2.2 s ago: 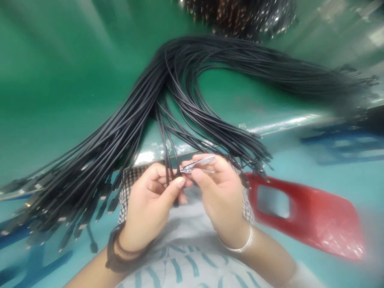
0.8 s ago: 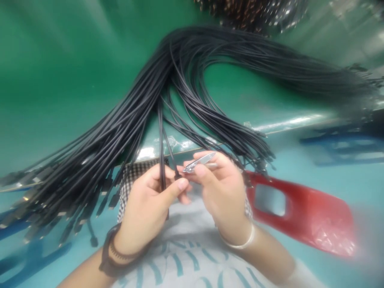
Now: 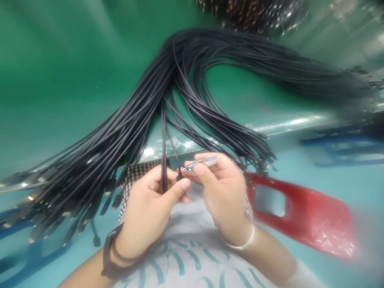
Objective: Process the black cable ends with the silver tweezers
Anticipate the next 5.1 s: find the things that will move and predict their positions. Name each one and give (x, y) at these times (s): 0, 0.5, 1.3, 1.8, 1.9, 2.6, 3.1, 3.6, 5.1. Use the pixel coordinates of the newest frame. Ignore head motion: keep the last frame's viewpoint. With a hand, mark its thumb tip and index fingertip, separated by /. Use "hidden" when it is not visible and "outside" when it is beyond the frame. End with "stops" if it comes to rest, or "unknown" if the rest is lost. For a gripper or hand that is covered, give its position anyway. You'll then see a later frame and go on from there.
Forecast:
silver clipper-style tweezers: (199, 164) (211, 155) (207, 196) (208, 194) (209, 193) (212, 192) (208, 195) (210, 190) (203, 185)
few black cables with plugs: (165, 160) (178, 167) (177, 170) (179, 169) (180, 169) (181, 169) (179, 170) (182, 169) (173, 162)
left hand: (188, 177)/(182, 185) (183, 201)/(193, 194) (184, 207)/(190, 224) (185, 206)/(190, 224) (185, 207)/(191, 225) (197, 210)/(194, 213) (198, 207)/(175, 221) (200, 207)/(179, 218) (181, 197)/(186, 197)
right hand: (192, 163)/(198, 159) (201, 162)/(204, 153) (199, 207)/(207, 192) (197, 205)/(207, 194) (197, 204)/(207, 193) (203, 196)/(212, 190) (196, 204)/(207, 192) (201, 197)/(210, 185) (195, 199)/(201, 183)

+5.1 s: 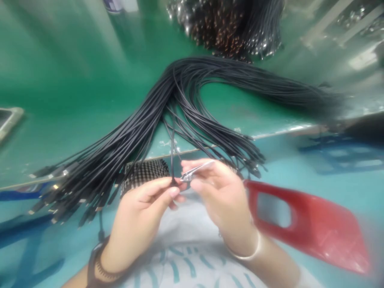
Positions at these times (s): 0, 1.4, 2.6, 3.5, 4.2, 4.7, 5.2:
silver clipper-style tweezers: (195, 170) (191, 171) (181, 170) hidden hidden (216, 153) (207, 172)
bunch of black cables: hidden hidden hidden (95, 116) (141, 110) (168, 163) (165, 155)
left hand: (179, 187)/(183, 187) (186, 190)/(168, 194) (185, 198)/(187, 198) (66, 123)/(83, 124) (151, 144)/(149, 139) (177, 173)/(182, 185) (176, 187)/(176, 183)
right hand: (189, 181)/(194, 169) (184, 178)/(192, 166) (182, 175)/(177, 168) (185, 163)/(184, 155) (198, 153)/(197, 143) (208, 155)/(210, 148) (198, 174)/(200, 166)

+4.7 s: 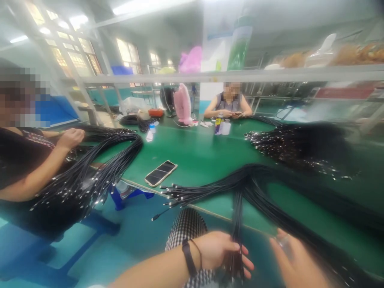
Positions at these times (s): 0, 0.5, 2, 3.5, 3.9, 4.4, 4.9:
silver clipper-style tweezers: (283, 242) (273, 250) (266, 217) (268, 236) (270, 235) (269, 239) (272, 233)
bunch of black cables: (238, 224) (235, 217) (242, 216) (239, 215) (244, 213) stops
left hand: (244, 237)/(245, 251) (240, 250)/(238, 248) (261, 249)/(255, 250) (257, 248)/(254, 250) (258, 237)/(258, 246) stops
right hand: (274, 237)/(276, 236) (265, 244)/(266, 242) (263, 215)/(265, 213) (263, 233)/(267, 231) (263, 242)/(278, 232) (261, 246)/(277, 237) (267, 238)/(279, 232)

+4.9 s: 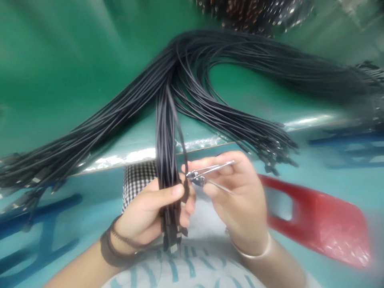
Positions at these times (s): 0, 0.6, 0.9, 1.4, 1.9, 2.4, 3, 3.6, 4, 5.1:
silver clipper-style tweezers: (208, 173) (216, 171) (218, 172) (221, 171) (249, 159) (200, 164) (204, 158) (200, 175) (198, 176) (204, 164)
left hand: (186, 185)/(192, 193) (205, 185)/(194, 186) (207, 183)/(196, 185) (208, 183)/(198, 184) (193, 177)/(192, 182) (193, 180)/(189, 188) (192, 177)/(193, 178) (184, 180)/(182, 204) (184, 179)/(181, 205) (191, 180)/(184, 184)
right hand: (200, 186)/(220, 166) (210, 180)/(223, 165) (209, 179)/(223, 164) (212, 174)/(226, 163) (231, 162)/(250, 143) (195, 164)/(199, 158) (198, 162)/(205, 154) (187, 185)/(196, 171) (188, 184)/(195, 171) (196, 169)/(205, 162)

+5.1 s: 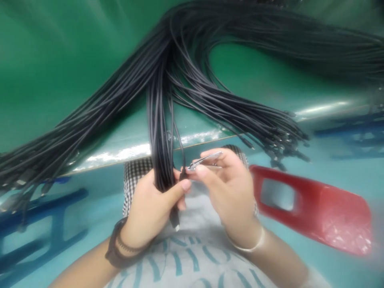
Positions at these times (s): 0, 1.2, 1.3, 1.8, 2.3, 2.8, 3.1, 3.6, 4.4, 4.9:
silver clipper-style tweezers: (204, 162) (204, 159) (206, 155) (226, 156) (201, 171) (203, 174) (201, 163) (218, 189) (214, 185) (218, 183)
bunch of black cables: (160, 144) (161, 140) (163, 140) (168, 148) (170, 154) (168, 153) (170, 154) (163, 148) stops
single black cable: (180, 142) (181, 140) (182, 141) (196, 141) stops
single black cable: hidden hidden hidden hidden (184, 159) (182, 158) (195, 142) (197, 147) (199, 148) (200, 148)
left hand: (190, 177)/(182, 182) (191, 177)/(183, 182) (192, 177)/(186, 183) (187, 193)/(191, 185) (191, 210)/(198, 201) (198, 211)/(196, 213) (200, 214)/(200, 202) (200, 199)/(195, 201) (199, 198)/(194, 206) (196, 201)/(189, 198)
right hand: (195, 167)/(205, 158) (196, 158)/(205, 155) (198, 157)/(205, 153) (216, 162)/(222, 153) (192, 177)/(198, 166) (195, 183)/(201, 171) (188, 171)/(197, 158) (206, 195)/(220, 186) (204, 188)/(213, 181) (210, 190)/(219, 179)

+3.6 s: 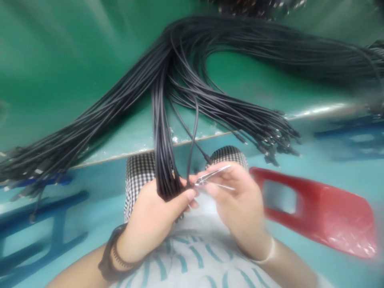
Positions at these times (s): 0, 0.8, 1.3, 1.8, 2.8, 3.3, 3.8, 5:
silver clipper-style tweezers: (211, 176) (208, 174) (211, 171) (207, 172) (222, 162) (203, 174) stops
single black cable: (194, 142) (195, 144) (197, 143) (191, 140) (225, 134) (209, 136) stops
left hand: (196, 189)/(192, 193) (196, 189)/(191, 197) (193, 191)/(187, 191) (194, 189)/(193, 190) (193, 189)/(192, 182) (196, 192)/(189, 191) (196, 189)/(186, 192) (189, 185)/(189, 191)
right hand: (201, 182)/(212, 173) (200, 177)/(207, 171) (204, 177)/(213, 168) (201, 176)/(208, 169) (213, 167)/(217, 161) (194, 178)/(201, 171) stops

